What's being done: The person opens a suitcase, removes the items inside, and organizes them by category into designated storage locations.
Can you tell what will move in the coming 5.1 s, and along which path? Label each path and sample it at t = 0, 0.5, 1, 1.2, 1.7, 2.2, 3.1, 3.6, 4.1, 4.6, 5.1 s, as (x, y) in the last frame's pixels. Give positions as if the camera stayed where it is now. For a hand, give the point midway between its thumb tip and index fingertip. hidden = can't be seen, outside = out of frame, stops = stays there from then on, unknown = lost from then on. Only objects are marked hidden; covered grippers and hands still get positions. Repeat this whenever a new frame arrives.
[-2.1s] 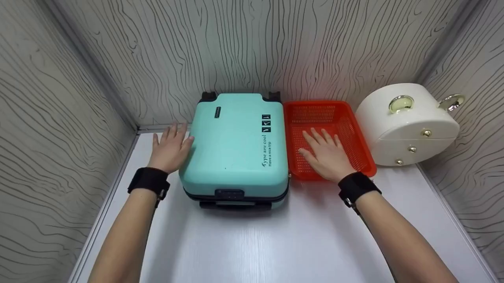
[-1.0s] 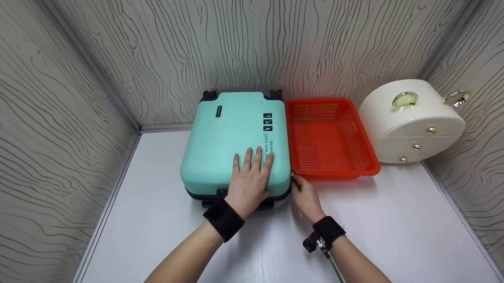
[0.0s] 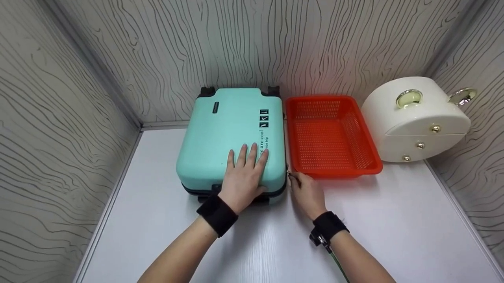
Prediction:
right hand: (295, 184) (299, 186) (300, 191) (300, 193) (299, 196) (299, 198) (291, 208) (290, 207) (292, 206) (291, 208) (283, 211)

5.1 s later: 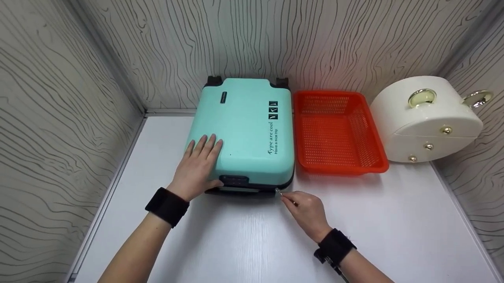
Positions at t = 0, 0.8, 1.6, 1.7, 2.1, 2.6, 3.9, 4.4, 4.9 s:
right hand: (286, 204) (267, 204) (247, 204) (245, 204) (237, 204) (229, 203) (262, 167) (262, 167) unknown

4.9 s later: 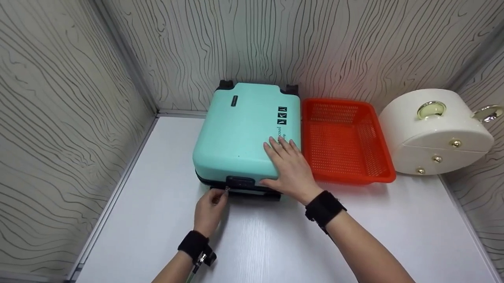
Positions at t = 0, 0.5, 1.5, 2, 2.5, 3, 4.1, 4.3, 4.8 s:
mint green hard-shell suitcase: (250, 138) (249, 138) (249, 138) (250, 139) (249, 141) (241, 147) (233, 148) (235, 148) (238, 149)
left hand: (233, 200) (215, 197) (198, 177) (201, 148) (206, 155) (203, 172) (221, 193) (197, 173) (176, 130)

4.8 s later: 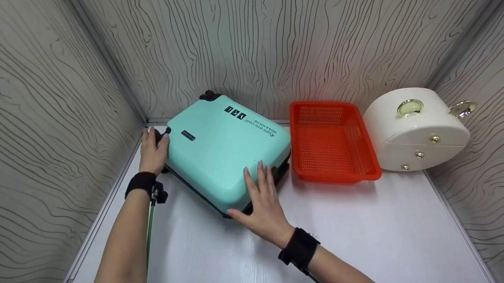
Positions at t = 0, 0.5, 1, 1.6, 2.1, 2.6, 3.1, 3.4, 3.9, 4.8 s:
mint green hard-shell suitcase: (226, 153) (226, 153) (226, 146) (229, 142) stops
left hand: (164, 138) (172, 141) (181, 150) (198, 161) (196, 156) (228, 177) (281, 206) (281, 200) (274, 200) (262, 199)
right hand: (244, 195) (242, 195) (264, 179) (285, 161) (280, 165) (277, 164) stops

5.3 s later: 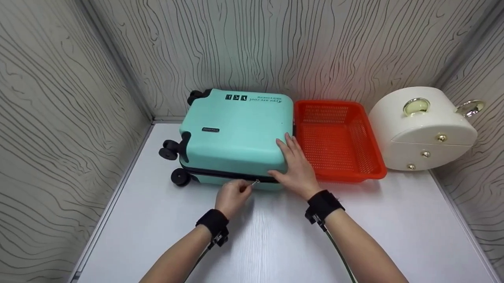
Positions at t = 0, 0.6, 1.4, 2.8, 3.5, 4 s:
left hand: (259, 194) (244, 193) (231, 191) (209, 188) (195, 185) (189, 183)

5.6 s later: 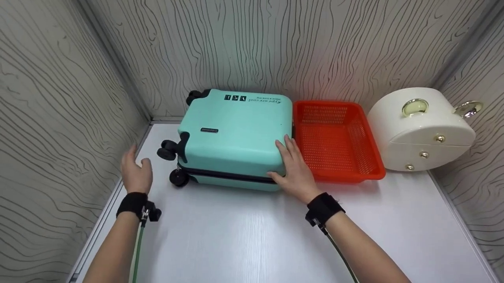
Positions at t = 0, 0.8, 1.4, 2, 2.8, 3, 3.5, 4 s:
left hand: (151, 152) (201, 130) (200, 137) (197, 152) (197, 164) (191, 162) (182, 138) (183, 138)
right hand: (279, 163) (277, 167) (283, 160) (292, 146) (295, 139) (292, 143) (260, 176) (242, 182)

